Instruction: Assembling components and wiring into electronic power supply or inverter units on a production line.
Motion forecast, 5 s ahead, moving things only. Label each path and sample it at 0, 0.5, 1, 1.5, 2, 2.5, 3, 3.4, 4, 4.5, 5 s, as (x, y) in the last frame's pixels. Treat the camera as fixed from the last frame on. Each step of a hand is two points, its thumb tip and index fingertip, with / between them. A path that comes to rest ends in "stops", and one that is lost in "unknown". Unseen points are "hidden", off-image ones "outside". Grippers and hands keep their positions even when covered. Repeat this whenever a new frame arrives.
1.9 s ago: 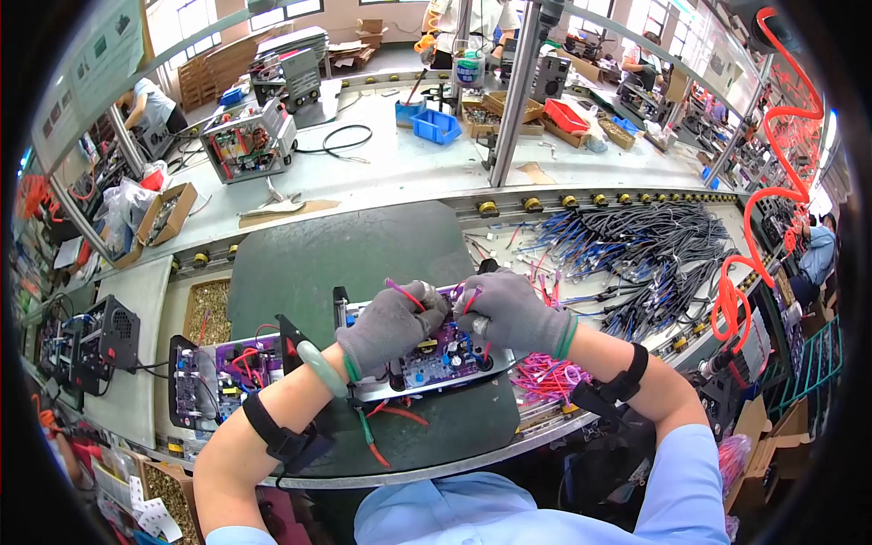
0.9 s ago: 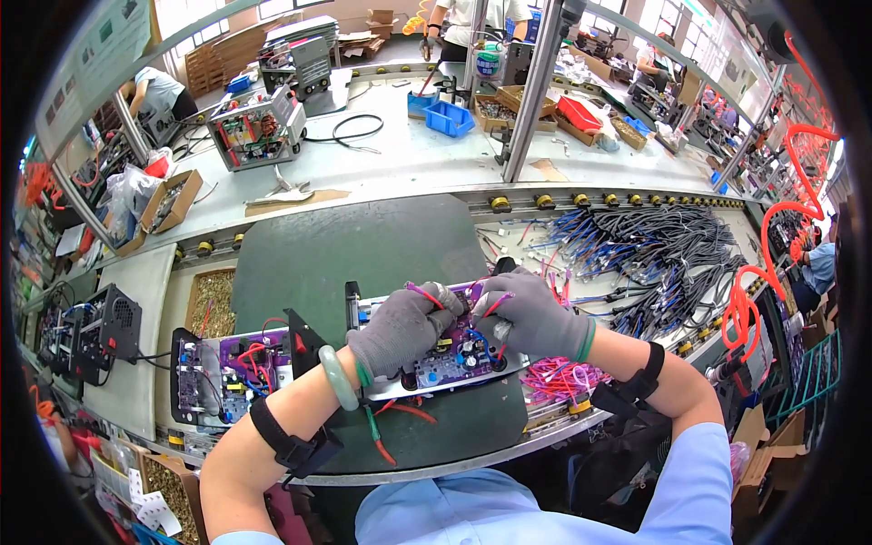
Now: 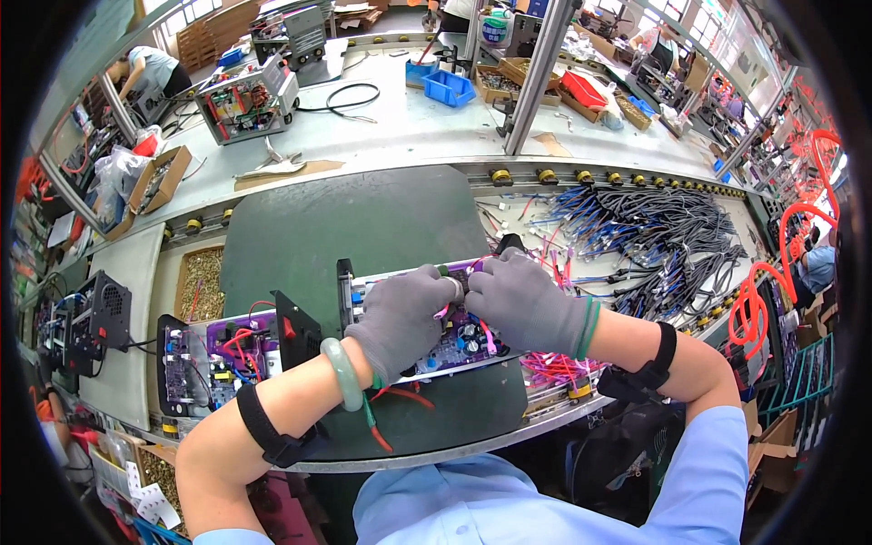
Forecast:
red wire with purple sleeve: (443, 311) (448, 262) (488, 264) (482, 268) (510, 276) (500, 265) (510, 263) (507, 272) (507, 270) (496, 273) (498, 263)
red wire with purple sleeve: (486, 334) (513, 329) (514, 325) (518, 317) stops
left hand: (447, 307)/(457, 298) (460, 294)/(454, 293) (461, 294)/(451, 293) (461, 312)/(465, 297) (530, 289)/(517, 289) (489, 278)/(476, 271) (489, 284)/(485, 282) (488, 286)/(476, 283) (502, 281)/(493, 275) (484, 283)/(469, 287) (479, 270)/(463, 266)
right hand: (483, 309)/(481, 304) (484, 295)/(482, 284) (482, 296)/(480, 283) (482, 296)/(479, 281) (537, 279)/(536, 264) (519, 268)/(518, 258) (523, 280)/(528, 275) (524, 281)/(526, 278) (522, 275)/(525, 269) (515, 286)/(522, 258) (517, 289)/(519, 253)

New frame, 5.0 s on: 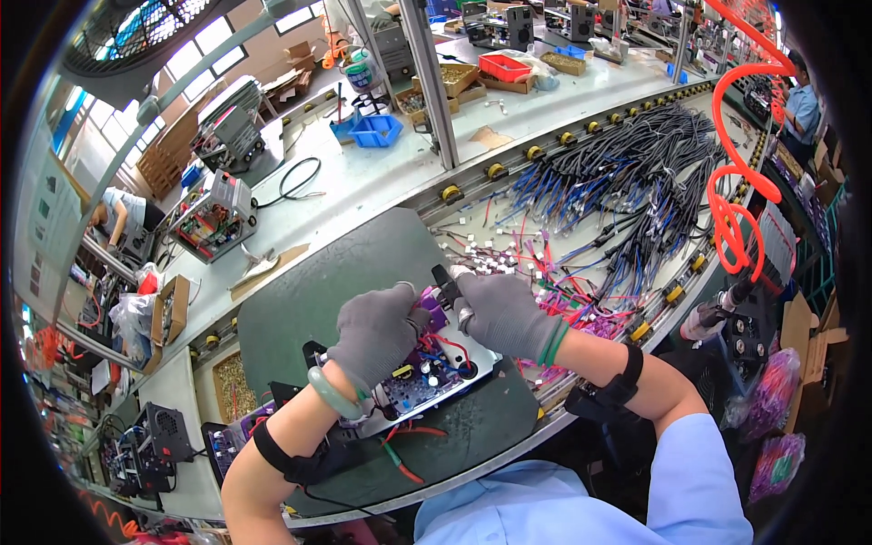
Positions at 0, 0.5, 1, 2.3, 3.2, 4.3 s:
black inverter unit with purple circuit board: (252, 439) (252, 439) (252, 439) (292, 439) (307, 433) (295, 439)
black power cable with blue leads: hidden hidden hidden (596, 272) (328, 435) (342, 444)
red wire with purple sleeve: (422, 302) (426, 306) (436, 306) stops
left hand: (424, 308)/(412, 309) (431, 311)/(425, 324) (429, 305)/(418, 311) (233, 470)/(247, 459) (315, 476)/(292, 463) (327, 461)/(322, 453)
right hand: (471, 309)/(464, 273) (467, 308)/(462, 274) (462, 313)/(457, 278) (618, 267)/(610, 260) (356, 438)/(325, 432) (366, 438)/(342, 430)

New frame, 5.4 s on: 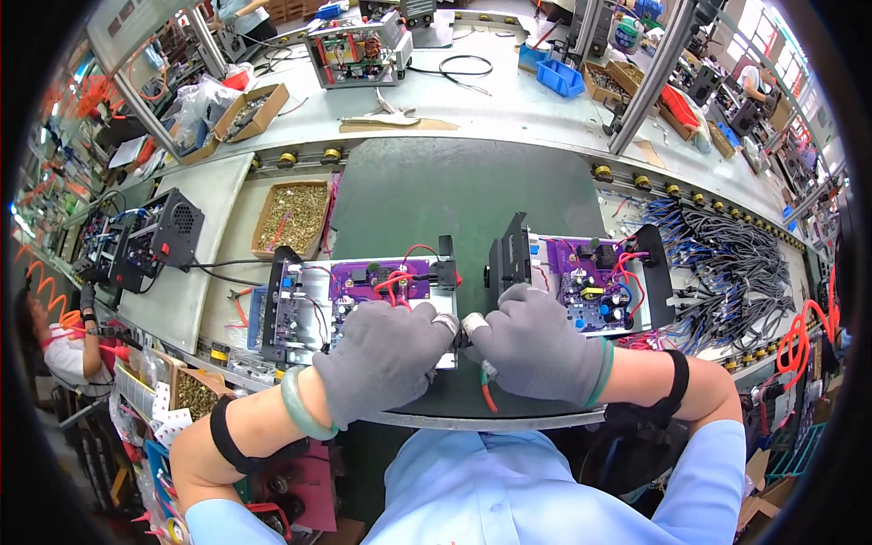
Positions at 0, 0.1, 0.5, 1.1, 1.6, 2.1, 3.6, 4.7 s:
black power cable with blue leads: (463, 337) (461, 335) (458, 315) (461, 298) (463, 301) (465, 299) (466, 327) (465, 304)
left hand: (419, 359)/(430, 336) (422, 359)/(432, 336) (435, 356)/(431, 346) (416, 292)/(418, 273) (439, 285)/(440, 271) (409, 295)/(406, 293) (419, 294)/(413, 286) (437, 299)/(441, 294)
right hand: (489, 349)/(490, 338) (488, 344)/(490, 335) (487, 351)/(471, 319) (469, 303)/(446, 248) (467, 276)/(466, 266) (449, 312)/(459, 252) (452, 312)/(446, 246) (494, 277)/(485, 263)

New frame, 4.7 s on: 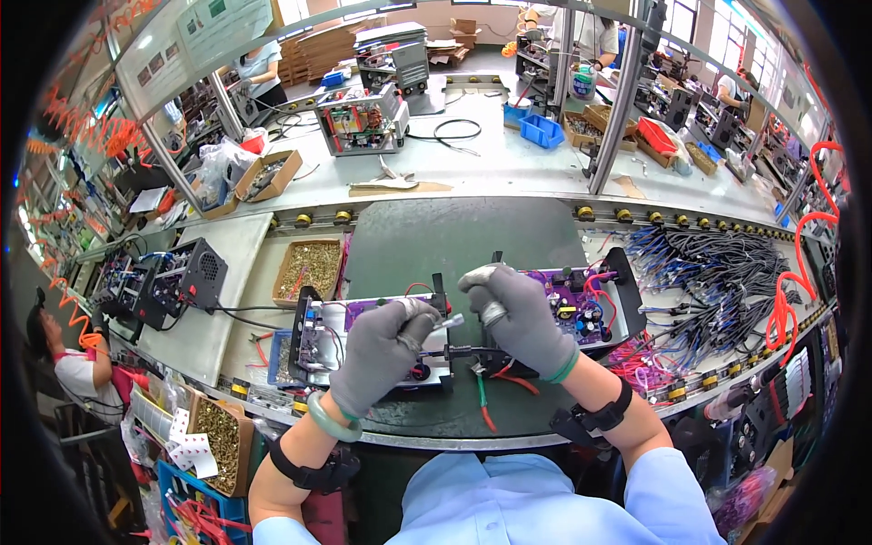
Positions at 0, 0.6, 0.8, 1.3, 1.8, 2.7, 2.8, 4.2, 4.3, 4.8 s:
black power cable with blue leads: (470, 350) (458, 353) (574, 372) (576, 370) (523, 378) stops
black power cable with blue leads: hidden hidden hidden hidden (680, 311) (671, 274) (673, 272) (633, 307) (630, 308) (627, 313)
left hand: (430, 319)/(434, 317) (413, 315)/(408, 310) (409, 320)/(405, 316) (416, 322)/(414, 316) (297, 316)/(298, 303) (320, 358)/(325, 348) (337, 348)/(343, 336) (619, 318)/(625, 306) (616, 323)/(621, 310) (621, 330)/(616, 307)
right hand: (473, 299)/(465, 288) (441, 313)/(439, 287) (446, 332)/(447, 293) (442, 338)/(440, 300) (689, 313)/(689, 304) (673, 285)/(676, 283) (676, 278)/(679, 276) (645, 315)/(643, 306) (644, 317)/(641, 310) (643, 329)/(641, 307)

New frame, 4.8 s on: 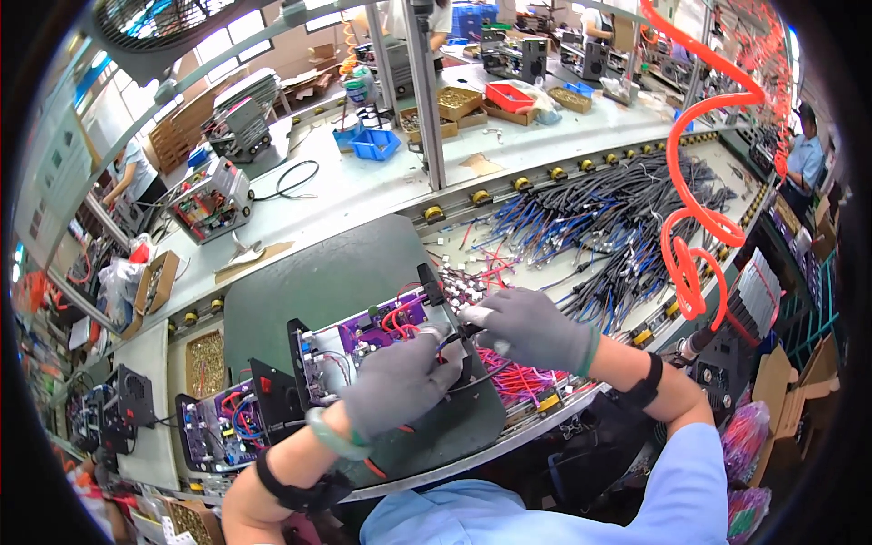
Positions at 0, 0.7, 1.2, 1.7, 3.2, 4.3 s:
black inverter unit with purple circuit board: (375, 349) (375, 349) (375, 349) (375, 349) (375, 349) (359, 308)
black inverter unit with purple circuit board: (238, 420) (238, 420) (238, 420) (238, 420) (238, 420) (231, 383)
black power cable with blue leads: (456, 335) (443, 326) (447, 330) (444, 343) (440, 344) (521, 214)
left hand: (446, 361)/(437, 334) (434, 300)/(442, 291) (411, 317)/(405, 317) (419, 317)/(412, 314) (419, 316)/(416, 311) (220, 406)/(221, 401)
right hand: (493, 341)/(477, 320) (443, 289)/(422, 263) (446, 306)/(442, 275) (445, 306)/(445, 288) (438, 311)/(444, 294) (366, 273)/(366, 262)

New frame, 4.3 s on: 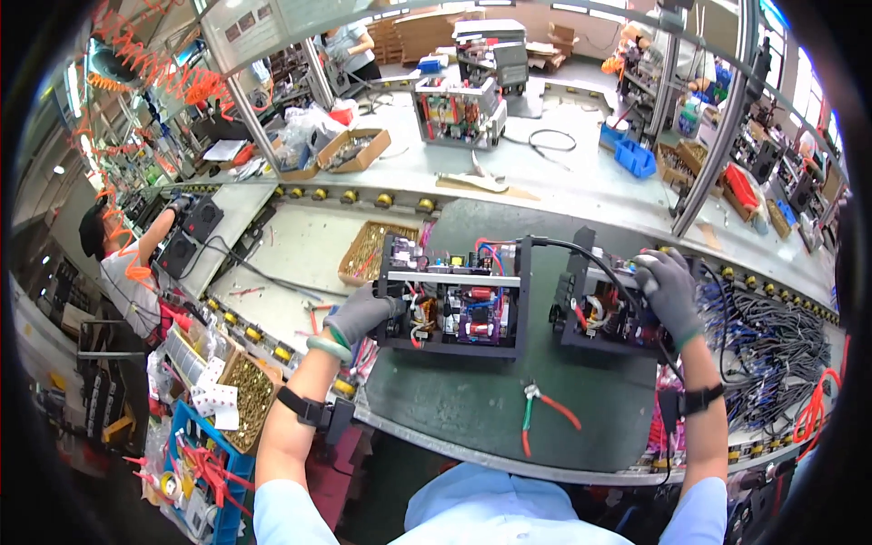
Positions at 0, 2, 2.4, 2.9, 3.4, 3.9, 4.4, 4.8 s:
black inverter unit with purple circuit board: (620, 302) (618, 344) stops
black inverter unit with purple circuit board: (454, 296) (459, 345) stops
pneumatic screwdriver with orange coiled hose: hidden hidden hidden (624, 431) (650, 428) (677, 467) (706, 412) (677, 417)
small brass screw: hidden hidden hidden hidden hidden (539, 418) (561, 411) (549, 428)
left hand: (401, 304)/(398, 299) (222, 382)/(238, 371) (229, 377)/(232, 374) (353, 393)/(368, 385) (518, 420)/(535, 425) (503, 399)/(531, 421) (417, 353)/(440, 365) (441, 312)/(443, 318)
right hand: (637, 278)/(639, 267) (729, 447)/(738, 432) (730, 446)/(736, 434) (597, 444)/(616, 411) (586, 441)/(604, 410) (648, 478)/(641, 424) (665, 431)/(698, 351) (627, 436)/(660, 369)

